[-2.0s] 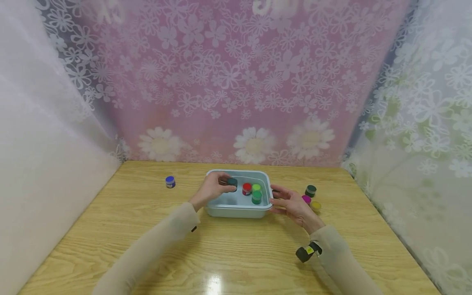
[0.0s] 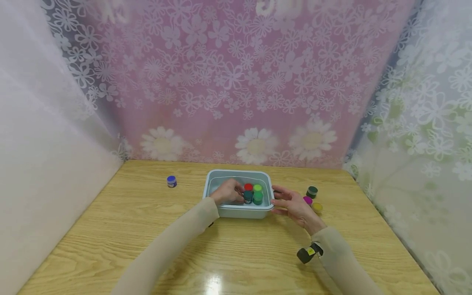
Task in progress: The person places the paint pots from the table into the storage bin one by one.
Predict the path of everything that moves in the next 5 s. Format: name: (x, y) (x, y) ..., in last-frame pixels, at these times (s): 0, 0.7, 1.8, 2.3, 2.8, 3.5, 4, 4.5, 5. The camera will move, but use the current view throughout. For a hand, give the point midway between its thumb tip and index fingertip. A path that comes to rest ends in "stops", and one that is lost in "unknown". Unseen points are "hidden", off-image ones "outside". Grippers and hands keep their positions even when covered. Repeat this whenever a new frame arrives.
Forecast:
left hand: (249, 196) (249, 188) (216, 173) (196, 171) (181, 170) (178, 178) stops

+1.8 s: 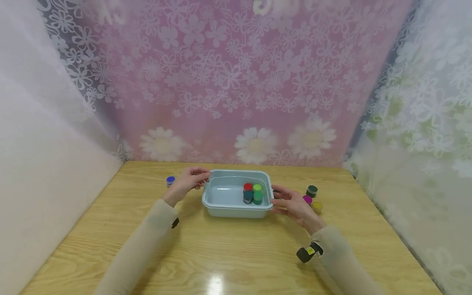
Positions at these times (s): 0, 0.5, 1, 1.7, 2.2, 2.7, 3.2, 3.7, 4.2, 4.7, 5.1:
blue paint pot: (170, 180) (170, 180) (170, 180) (172, 181) (171, 181) (172, 181) (173, 181) (175, 178) (182, 174) (195, 170) (206, 168)
left hand: (216, 173) (195, 171) (180, 170) (177, 178) (178, 179) (179, 179) (180, 178) (182, 176) (189, 171) (203, 166) (214, 166)

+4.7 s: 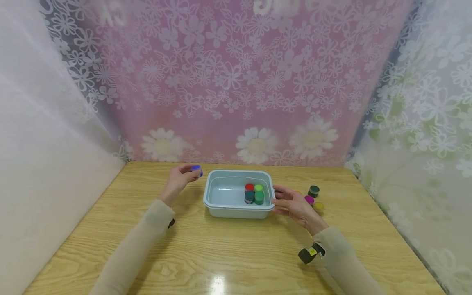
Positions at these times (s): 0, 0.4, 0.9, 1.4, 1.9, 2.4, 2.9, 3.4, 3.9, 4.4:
blue paint pot: (196, 170) (206, 168) (221, 171) (227, 174) (234, 180) (236, 186) (235, 190) (236, 191) stops
left hand: (204, 167) (215, 166) (229, 170) (235, 172) (242, 179) (243, 186) (242, 190) (242, 190) (243, 188) (243, 181)

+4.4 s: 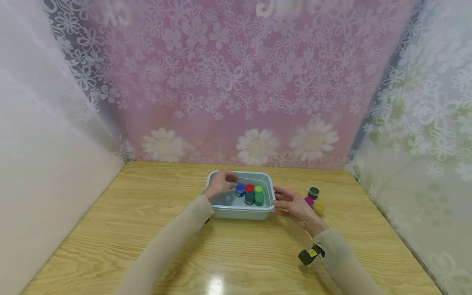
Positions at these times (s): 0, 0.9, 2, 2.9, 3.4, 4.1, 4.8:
black paint pot: (278, 195) (278, 195) (278, 195) (279, 196) (281, 195) (279, 184) (263, 180)
left hand: (243, 182) (230, 177) (215, 187) stops
right hand: (278, 194) (285, 190) (287, 188) (279, 196) (283, 193) (282, 181) (265, 179)

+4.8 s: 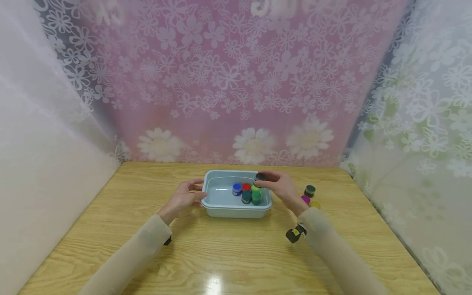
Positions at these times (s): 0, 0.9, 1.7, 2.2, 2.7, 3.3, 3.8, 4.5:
black paint pot: (260, 179) (239, 186) (237, 194) stops
right hand: (262, 177) (241, 185) (239, 194) (239, 196) (240, 193) (250, 182) (269, 176) (296, 186)

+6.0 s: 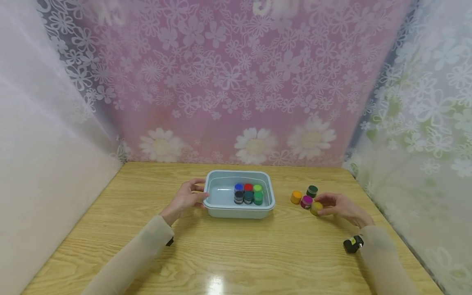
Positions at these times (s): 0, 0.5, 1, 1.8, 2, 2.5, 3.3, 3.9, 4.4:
mustard yellow paint pot: (316, 208) (317, 208) (320, 195) (287, 191) (283, 190) (277, 188) (255, 183) (245, 183) (238, 184)
right hand: (320, 205) (322, 205) (324, 194) (292, 189) (287, 188) (282, 186) (258, 182) (247, 181) (241, 182)

